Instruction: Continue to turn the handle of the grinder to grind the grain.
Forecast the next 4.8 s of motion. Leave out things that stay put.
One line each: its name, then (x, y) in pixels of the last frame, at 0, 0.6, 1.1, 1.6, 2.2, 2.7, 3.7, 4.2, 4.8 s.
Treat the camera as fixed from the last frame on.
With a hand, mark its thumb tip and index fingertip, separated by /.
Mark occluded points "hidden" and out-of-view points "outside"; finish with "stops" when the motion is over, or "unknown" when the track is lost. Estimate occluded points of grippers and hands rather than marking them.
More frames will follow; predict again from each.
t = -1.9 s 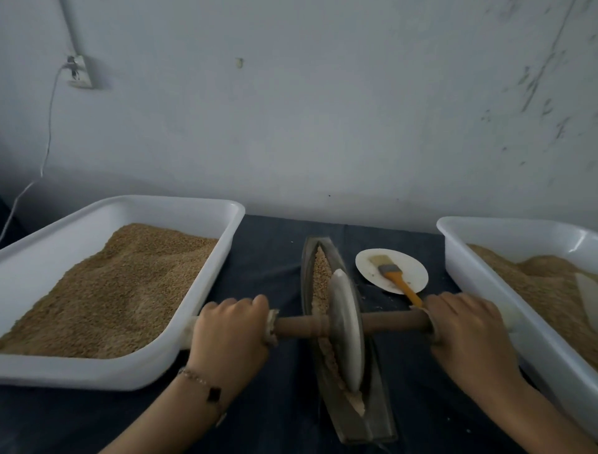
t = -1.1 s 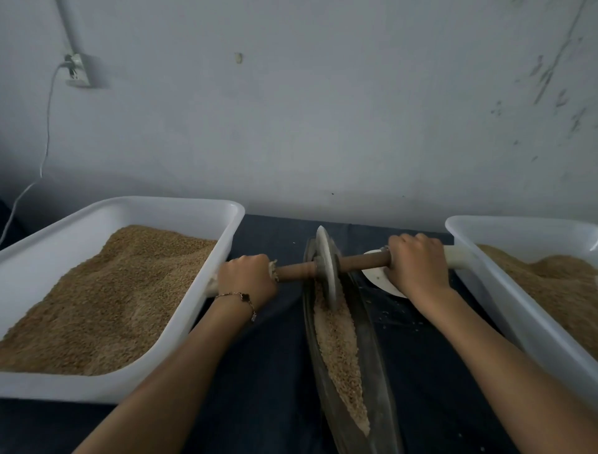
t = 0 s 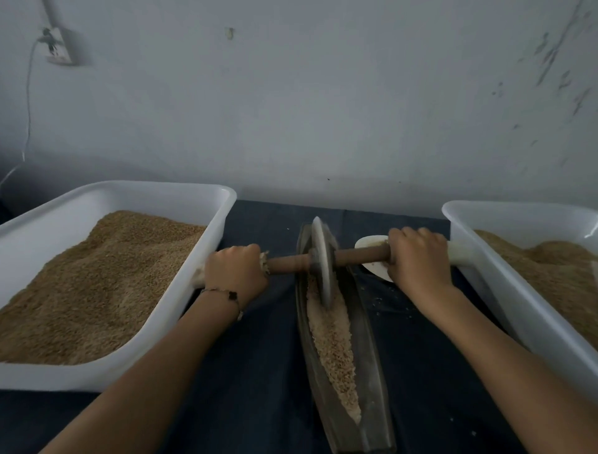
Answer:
metal grinding wheel with wooden handle: (322, 260) (345, 316) (329, 264) (323, 278) (327, 290) (318, 262) (325, 266) (327, 286) (329, 298)
left hand: (261, 259)/(256, 264) (274, 330)/(268, 316) (286, 258)/(274, 267) (284, 275)/(271, 283) (275, 293)/(265, 296) (277, 266)/(268, 270) (278, 267)/(270, 274) (276, 287)/(269, 291) (275, 297)/(263, 301)
right hand: (396, 260)/(398, 252) (430, 342)/(418, 313) (384, 266)/(381, 261) (392, 276)/(389, 268) (407, 293)/(400, 283) (384, 251)/(382, 250) (384, 255)/(384, 254) (399, 287)/(396, 277) (398, 298)/(395, 288)

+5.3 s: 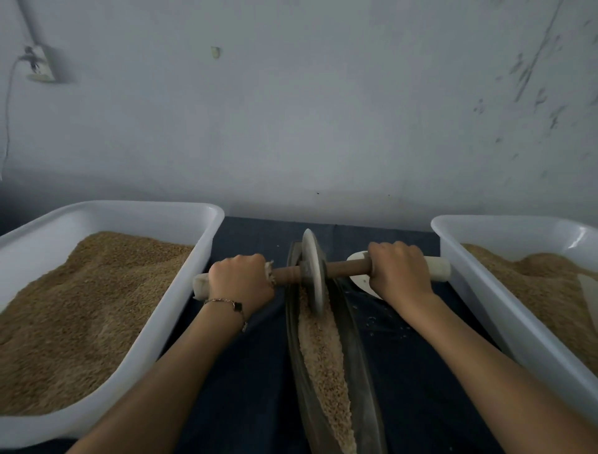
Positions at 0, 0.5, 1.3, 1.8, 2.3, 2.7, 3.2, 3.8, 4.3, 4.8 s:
metal grinding wheel with wooden handle: (313, 271) (347, 363) (316, 278) (351, 360) (315, 285) (314, 296) (340, 360) (311, 269) (324, 342) (319, 305)
left hand: (266, 271)/(259, 276) (266, 352)/(253, 354) (268, 276)/(259, 285) (275, 359)/(271, 346) (281, 280)/(268, 287) (277, 297)/(267, 298) (279, 348)/(269, 346) (276, 264)/(265, 273) (276, 337)/(264, 342) (277, 296)/(264, 304)
right hand: (376, 264)/(375, 264) (436, 377)/(435, 372) (380, 276)/(379, 274) (420, 376)/(427, 374) (357, 283)/(361, 277) (369, 293)/(370, 287) (410, 370)/(411, 364) (354, 261)/(359, 261) (402, 361)/(393, 345) (368, 295)/(370, 294)

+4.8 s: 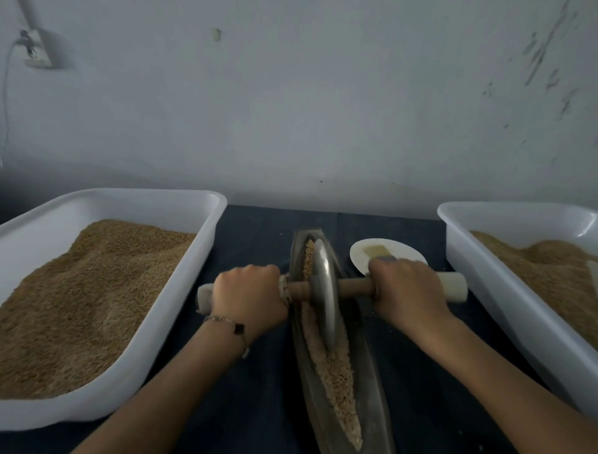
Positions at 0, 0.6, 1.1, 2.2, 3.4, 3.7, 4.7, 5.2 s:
metal grinding wheel with wooden handle: (325, 290) (320, 284) (336, 333) (344, 348) (333, 315) (353, 360) (322, 278) (344, 337)
left hand: (283, 282)/(270, 290) (283, 282)/(273, 286) (283, 323)/(266, 330) (277, 347)/(265, 348) (283, 311)/(272, 316) (283, 353)/(268, 351) (280, 277)/(268, 287) (277, 321)/(267, 329)
right hand: (374, 281)/(376, 280) (378, 283)/(377, 279) (399, 337)/(403, 332) (416, 350)/(425, 349) (400, 319)/(399, 311) (417, 378)/(420, 362) (374, 272)/(378, 271) (420, 360)/(421, 352)

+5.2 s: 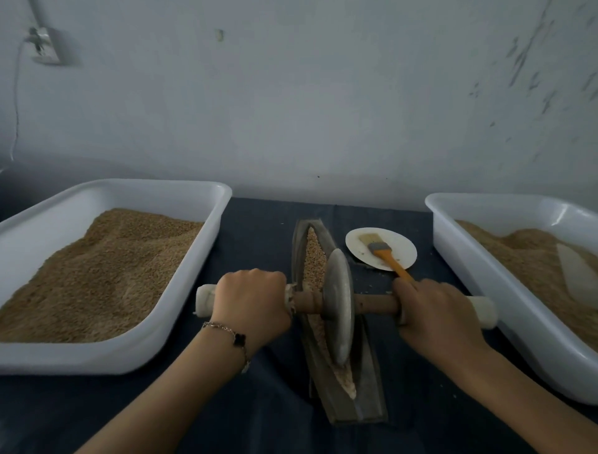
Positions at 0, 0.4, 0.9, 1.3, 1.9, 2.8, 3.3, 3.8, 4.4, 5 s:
metal grinding wheel with wooden handle: (338, 304) (313, 260) (318, 267) (345, 311) (316, 240) (334, 301) (319, 241) (332, 301) (318, 244) (331, 294)
left hand: (279, 291)/(271, 297) (276, 264)/(267, 270) (278, 265)/(271, 270) (285, 297)/(278, 295) (279, 241)/(270, 247) (278, 293)/(269, 293) (277, 236)/(271, 245) (277, 295)/(268, 299) (279, 239)/(269, 248) (273, 289)/(266, 295)
right hand: (404, 326)/(405, 316) (369, 255)/(368, 251) (377, 271)/(373, 263) (408, 340)/(406, 320) (359, 228)/(361, 229) (400, 309)/(399, 302) (361, 233)/(362, 235) (404, 308)/(398, 300) (363, 241)/(362, 238) (399, 297)/(399, 296)

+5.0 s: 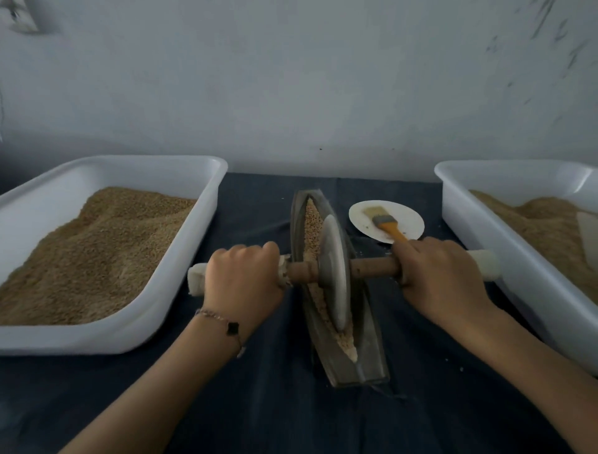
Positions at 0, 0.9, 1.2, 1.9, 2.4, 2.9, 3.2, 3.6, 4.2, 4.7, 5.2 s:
metal grinding wheel with wooden handle: (334, 271) (318, 221) (325, 253) (314, 224) (320, 228) (327, 279) (326, 245) (320, 223) (333, 284) (315, 217) (323, 249)
left hand: (273, 267)/(265, 272) (276, 219)/(267, 229) (275, 254)/(265, 259) (270, 226)/(263, 232) (275, 225)/(266, 234) (272, 285)/(263, 289) (279, 239)/(268, 246) (277, 216)/(268, 221) (276, 281)/(263, 286) (280, 212)/(267, 222) (275, 251)/(265, 252)
right hand: (406, 273)/(406, 271) (367, 215)/(371, 212) (391, 249)/(389, 246) (375, 214)/(370, 201) (377, 225)/(376, 224) (407, 285)/(399, 262) (386, 247)/(384, 238) (381, 219)/(379, 219) (424, 286)/(418, 279) (374, 212)/(371, 208) (396, 258)/(391, 241)

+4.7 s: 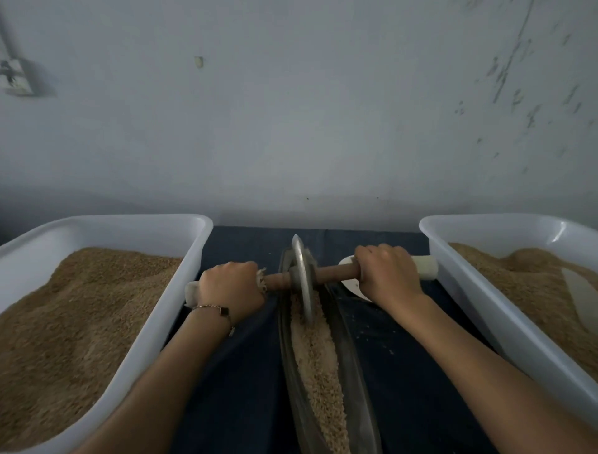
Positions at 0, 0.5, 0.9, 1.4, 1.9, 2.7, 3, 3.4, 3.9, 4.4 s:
metal grinding wheel with wooden handle: (303, 278) (312, 317) (325, 338) (305, 274) (327, 350) (307, 309) (325, 360) (306, 293) (321, 310) (321, 342)
left hand: (266, 273)/(253, 285) (261, 320)/(249, 324) (255, 355)/(249, 349) (261, 274)/(252, 283) (254, 369)/(248, 361) (265, 310)/(253, 314) (254, 408)/(248, 389) (267, 295)/(257, 303) (276, 304)/(267, 303) (259, 372)/(257, 361)
right hand: (363, 271)/(360, 266) (389, 323)/(382, 305) (398, 344)/(399, 334) (362, 258)/(366, 262) (426, 361)/(418, 350) (380, 302)/(373, 290) (404, 334)/(404, 340) (362, 284)/(365, 280) (380, 319)/(374, 308) (403, 347)/(398, 335)

